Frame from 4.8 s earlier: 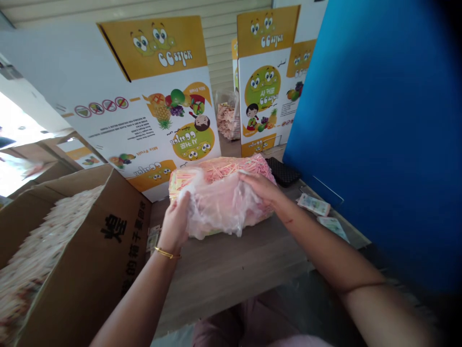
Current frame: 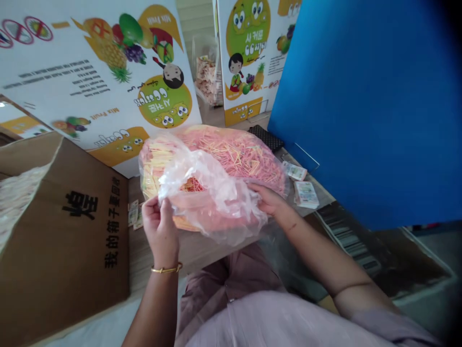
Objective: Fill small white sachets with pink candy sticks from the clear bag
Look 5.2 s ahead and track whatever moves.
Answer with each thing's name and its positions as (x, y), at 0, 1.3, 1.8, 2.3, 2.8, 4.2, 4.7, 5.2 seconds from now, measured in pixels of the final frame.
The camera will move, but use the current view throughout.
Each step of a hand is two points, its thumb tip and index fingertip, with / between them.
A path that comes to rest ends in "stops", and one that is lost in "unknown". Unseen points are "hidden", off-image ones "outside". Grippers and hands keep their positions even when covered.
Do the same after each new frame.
clear bag of pink and yellow candy sticks: (212, 180) (212, 176) (209, 178) (198, 181) (195, 177) (205, 177) (208, 179) (204, 181)
stack of small white sachets: (306, 194) (306, 194) (306, 194) (306, 194) (306, 194) (252, 150) (174, 159) (174, 159)
left hand: (167, 201)/(163, 199) (232, 187)/(235, 182) (239, 191)/(243, 176) (233, 187)/(233, 178) (235, 180)/(233, 171) (237, 188)/(239, 178) (236, 199)/(238, 184) (230, 197)/(229, 183)

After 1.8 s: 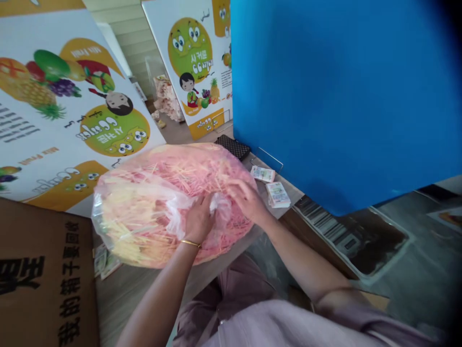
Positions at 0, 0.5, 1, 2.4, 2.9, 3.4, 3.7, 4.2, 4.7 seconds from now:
clear bag of pink and yellow candy sticks: (175, 203) (167, 207) (163, 204) (174, 202) (180, 202) (174, 205) (171, 205) (169, 204) (169, 201)
stack of small white sachets: (277, 195) (277, 195) (277, 195) (215, 165) (137, 190) stops
left hand: (212, 208)/(213, 192) (206, 204)/(205, 195) (207, 197)/(204, 188) (210, 205)/(210, 194) (212, 216)/(212, 199) (205, 216)/(201, 202) (208, 220)/(194, 201) (225, 219)/(221, 199) (215, 179)/(211, 171)
right hand: (232, 192)/(229, 189) (233, 184)/(242, 173) unknown

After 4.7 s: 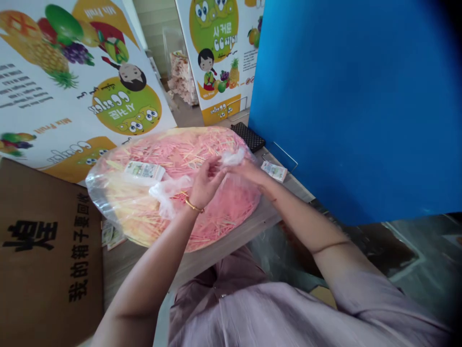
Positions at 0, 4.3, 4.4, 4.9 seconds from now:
left hand: (225, 171)/(221, 161) (239, 193)/(233, 199) (239, 193)/(232, 200) (244, 189)/(242, 189)
right hand: (224, 167)/(224, 163) (211, 146)/(207, 133) (234, 134)/(232, 122) (267, 177)/(275, 166)

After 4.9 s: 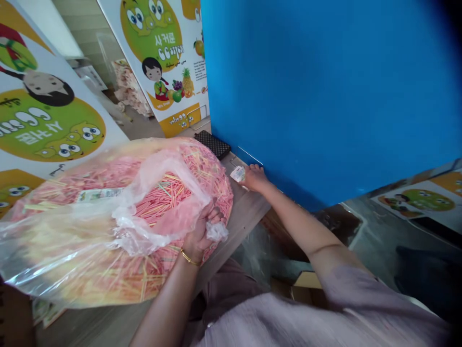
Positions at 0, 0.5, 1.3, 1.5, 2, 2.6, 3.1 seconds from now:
clear bag of pink and yellow candy sticks: (123, 222) (126, 221) (131, 220) (134, 220) (129, 218) (134, 219) (134, 219)
stack of small white sachets: (240, 175) (248, 176) (153, 199) (168, 188) (169, 181) (162, 191) (154, 180)
left hand: (216, 202)/(214, 202) (216, 199)/(218, 196) (214, 223)/(219, 231) (205, 225)/(201, 230) (167, 192)/(159, 183) (163, 192)/(163, 209) (147, 183)/(156, 205)
right hand: (238, 183)/(243, 170) (246, 176)/(246, 168) (156, 199)/(150, 193) (171, 191)/(162, 183) (170, 186)/(163, 181) (168, 190)/(165, 186) (169, 165)/(161, 164)

